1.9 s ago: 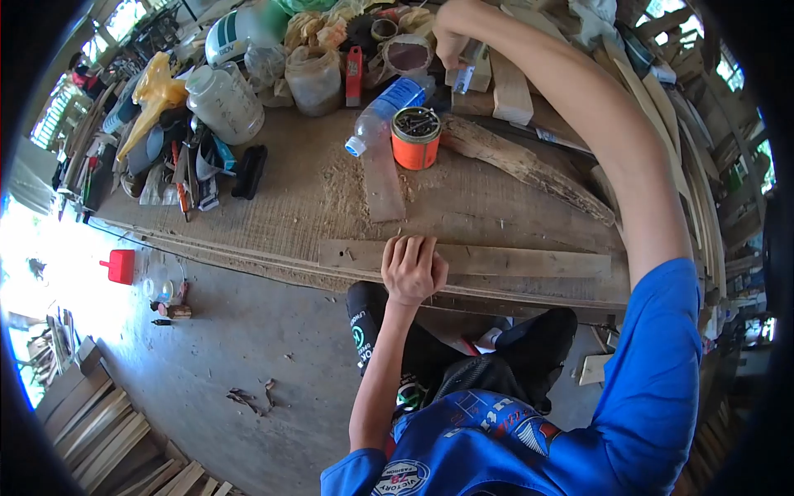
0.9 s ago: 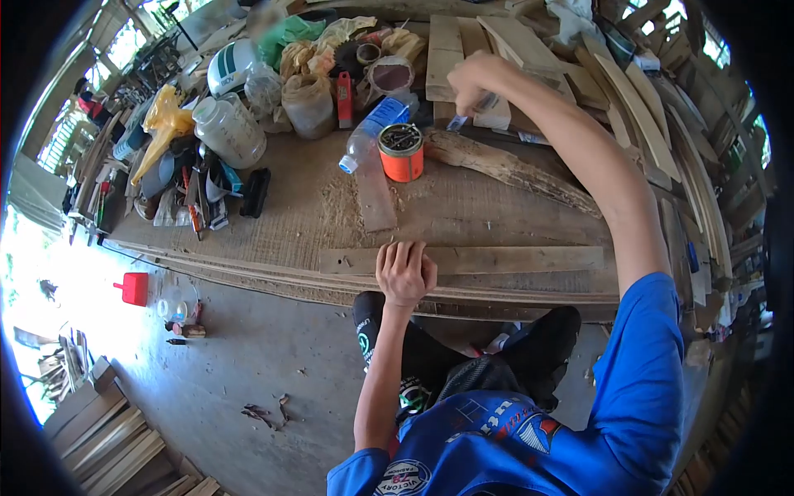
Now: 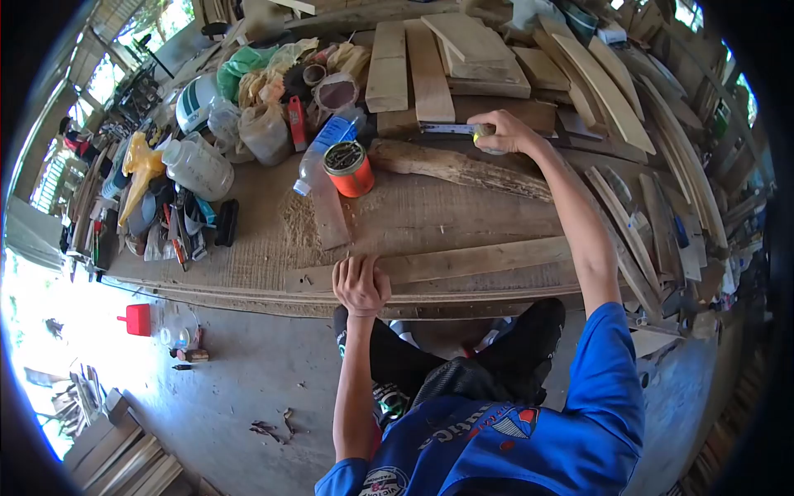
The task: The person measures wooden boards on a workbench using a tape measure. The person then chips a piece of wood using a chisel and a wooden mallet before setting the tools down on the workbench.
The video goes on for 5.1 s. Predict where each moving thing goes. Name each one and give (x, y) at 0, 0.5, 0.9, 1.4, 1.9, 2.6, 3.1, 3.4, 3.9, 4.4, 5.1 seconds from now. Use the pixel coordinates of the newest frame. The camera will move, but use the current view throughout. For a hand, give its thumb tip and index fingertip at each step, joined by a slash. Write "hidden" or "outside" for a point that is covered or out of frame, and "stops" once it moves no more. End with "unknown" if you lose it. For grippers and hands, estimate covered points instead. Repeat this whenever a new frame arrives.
yellow and clear tape measure: (486, 138) (487, 132) (427, 110) (477, 339) (479, 356) (329, 341) (236, 261) (249, 262) stops
long thin wooden board: (428, 265) (428, 265) (428, 265) (428, 265) (428, 265) (428, 265) (426, 263) (436, 251) stops
rough wooden club mallet: (462, 167) (462, 167) (462, 167) (462, 167) (462, 167) (462, 167) (462, 167) (462, 167) (462, 167) (516, 254) (501, 328)
left hand: (374, 271)/(375, 256) (376, 272)/(375, 257) (374, 270)/(374, 257) (411, 312)/(406, 294) (441, 394)/(425, 350) (310, 335)/(314, 317) (259, 250)/(245, 239) (331, 272)/(314, 243) (409, 279)/(396, 250) (409, 278)/(395, 251) (597, 225)/(604, 217)
right hand: (476, 143)/(469, 122) (478, 140)/(469, 120) (412, 120)/(412, 98) (472, 345)/(464, 312) (474, 361)/(490, 316) (485, 289)/(483, 257) (503, 277)/(509, 255) (509, 259)/(527, 255) (500, 197)/(509, 179) (538, 288)/(557, 269) (525, 371)/(533, 356)

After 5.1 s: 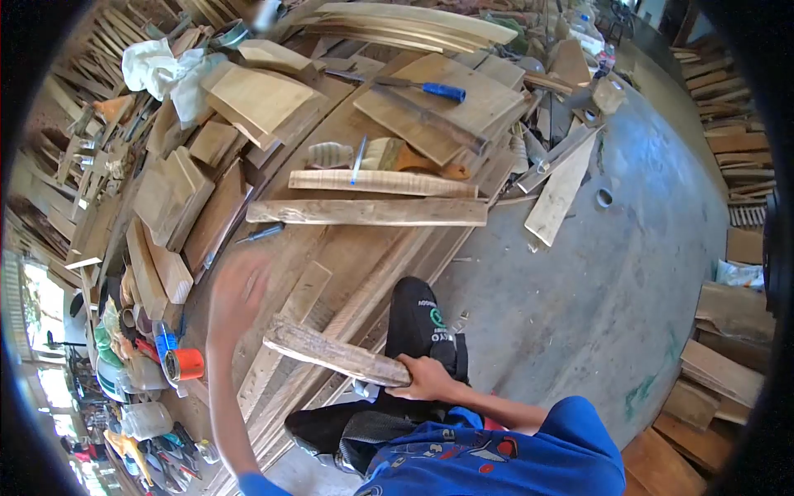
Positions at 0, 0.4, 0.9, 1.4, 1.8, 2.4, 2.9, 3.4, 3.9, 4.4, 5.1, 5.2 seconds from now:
rough wooden club mallet: (360, 362) (316, 354) (363, 369) (368, 362) (358, 347) (361, 340) (361, 343) (360, 343) (360, 342) (360, 341) (184, 404) (186, 400)
blue-handled chisel: (419, 86) (414, 85) (402, 207) (289, 350) (193, 391) (183, 411) (180, 406) (181, 410) (185, 412) (180, 402) (186, 402) (187, 402)
left hand: (265, 276)/(266, 260) (440, 102)/(451, 89) (437, 220)/(454, 208) (320, 337)/(301, 320) (175, 377)/(161, 379) (164, 404)/(159, 406) (159, 400)/(155, 401) (161, 405)/(155, 407) (167, 406)/(161, 410) (159, 399)/(156, 401) (172, 399)/(170, 400) (175, 401)/(170, 400)
right hand: (388, 391)/(398, 364) (392, 388)/(399, 361) (392, 385)/(399, 358) (390, 385)/(389, 350) (387, 393)/(385, 372) (387, 391)/(386, 368) (384, 394)/(382, 370) (385, 392)/(384, 371) (385, 393)/(383, 368) (385, 392)/(384, 366) (228, 474)/(208, 442) (238, 466)/(217, 434)

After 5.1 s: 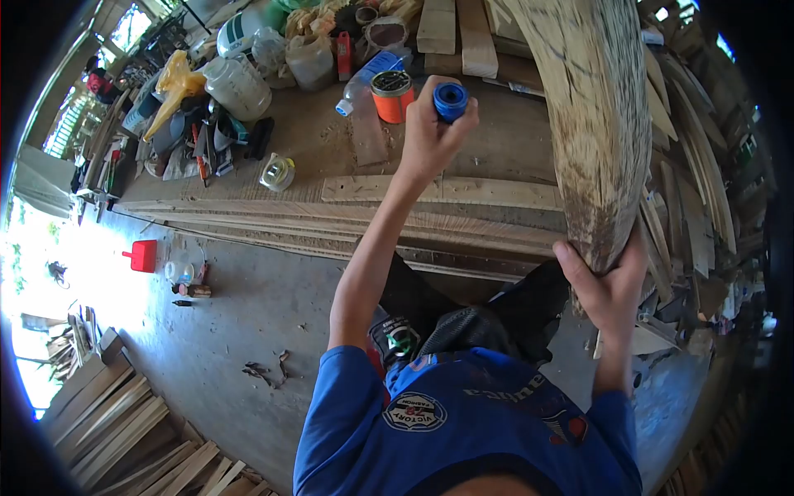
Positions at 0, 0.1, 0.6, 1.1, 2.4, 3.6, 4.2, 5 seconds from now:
rough wooden club mallet: (598, 155) (535, 137) (506, 184) (621, 182) (518, 247) stops
blue-handled chisel: (444, 122) (446, 123) (443, 131) (440, 138) (432, 119) (408, 121) stops
left hand: (473, 105)/(459, 99) (473, 109)/(462, 101) (472, 126)/(462, 100) (467, 120)/(454, 113) (455, 106)/(444, 105) (407, 116)/(421, 123) stops
right hand: (562, 246)/(590, 202) (553, 249)/(578, 205) (543, 293)/(573, 236) (561, 304)/(600, 252) (511, 304)/(532, 290) stops

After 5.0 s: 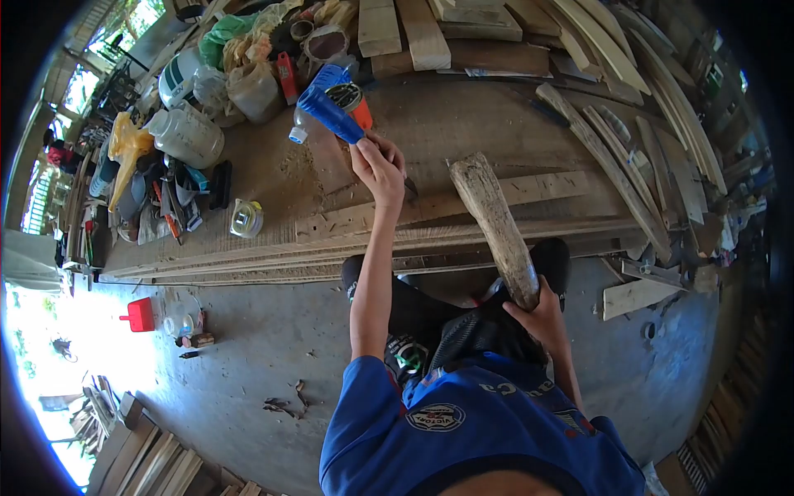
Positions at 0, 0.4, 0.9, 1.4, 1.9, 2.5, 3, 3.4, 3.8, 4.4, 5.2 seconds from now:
rough wooden club mallet: (504, 241) (505, 240) (503, 239) (503, 240) (504, 239) (506, 240) (580, 127) (527, 121) (522, 158) (557, 226) (525, 225)
blue-handled chisel: (362, 143) (362, 143) (362, 141) (360, 144) (357, 144) (378, 137) (399, 145) (413, 148) (407, 145) (419, 141) (352, 176)
left hand: (359, 138)/(378, 141) (359, 138)/(377, 141) (361, 137)/(377, 139) (361, 138)/(375, 140) (354, 141)/(374, 142) (379, 134)/(394, 142) (404, 140)/(412, 155) (417, 145)/(419, 159) (416, 140)/(419, 156) (421, 139)/(420, 159) (351, 170)/(375, 170)
right hand: (507, 304)/(527, 279) (508, 305)/(527, 279) (507, 305)/(526, 279) (508, 305)/(527, 279) (508, 305)/(526, 278) (509, 306)/(526, 280) (556, 258)/(589, 154) (566, 286)/(596, 185) (572, 302)/(599, 214) (554, 308)/(580, 253) (526, 269)/(551, 245)

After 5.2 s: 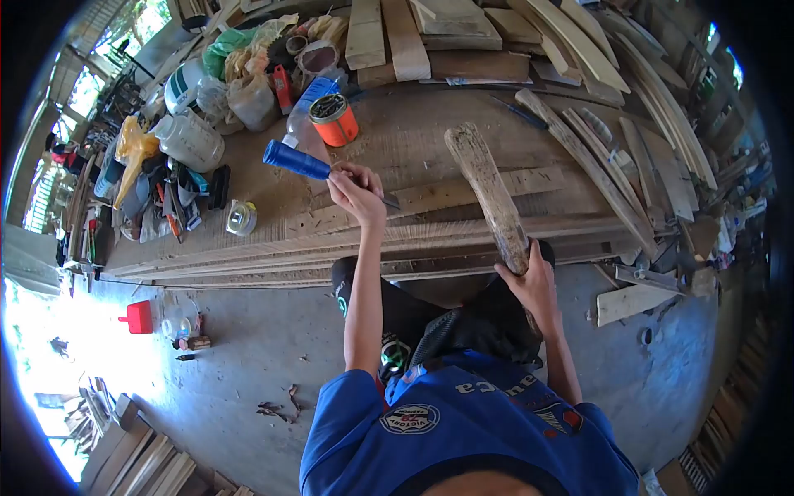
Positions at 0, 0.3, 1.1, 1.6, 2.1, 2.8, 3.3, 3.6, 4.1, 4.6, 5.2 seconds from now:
rough wooden club mallet: (499, 221) (513, 207) (514, 207) (520, 207) (560, 124) (520, 25) (504, 208) (498, 233) (499, 236) (498, 237) (464, 187)
blue-handled chisel: (333, 175) (339, 172) (345, 156) (357, 147) (361, 151) (369, 157) (339, 161) (330, 187) (339, 191) (339, 196) (362, 200)
left hand: (331, 170)/(353, 171) (331, 158)/(347, 155) (309, 146)/(336, 138) (344, 132)/(355, 133) (356, 142)/(365, 139) (375, 141)/(372, 148) (335, 157)/(348, 153) (292, 182)/(330, 172) (299, 193)/(335, 177) (297, 201)/(332, 180) (352, 208)/(368, 187)
right hand: (500, 263)/(526, 240) (500, 239)/(527, 222) (504, 238)/(530, 226) (515, 238)/(537, 218) (538, 252)/(591, 93) (549, 202)/(580, 57) (507, 269)/(522, 228) (500, 280)/(521, 240) (498, 280)/(518, 243) (497, 281)/(517, 245) (492, 340)/(519, 268)

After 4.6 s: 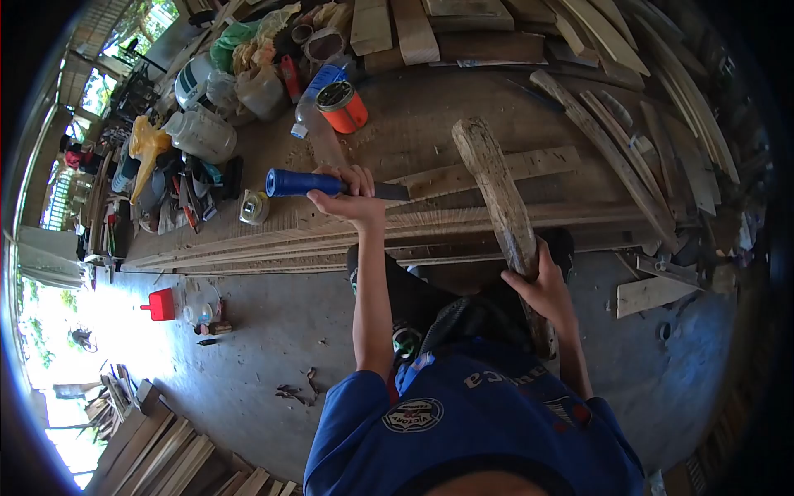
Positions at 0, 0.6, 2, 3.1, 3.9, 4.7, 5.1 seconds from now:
rough wooden club mallet: (510, 226) (457, 180) (521, 239) (519, 241) (438, 202) (518, 238) (512, 237)
blue-handled chisel: (342, 186) (362, 191) (345, 165) (366, 166) (373, 163) (348, 155) (342, 157)
left hand: (300, 194)/(335, 171) (350, 200)/(370, 177) (312, 158)/(341, 150) (346, 159)/(369, 152) (373, 157)/(382, 149) (318, 146)/(347, 142) (307, 151)/(340, 143)
right hand: (507, 272)/(530, 234) (485, 343)/(517, 267) (516, 298)/(540, 265) (515, 298)/(542, 263) (492, 338)/(530, 227) (517, 289)/(538, 250) (508, 290)/(532, 256)

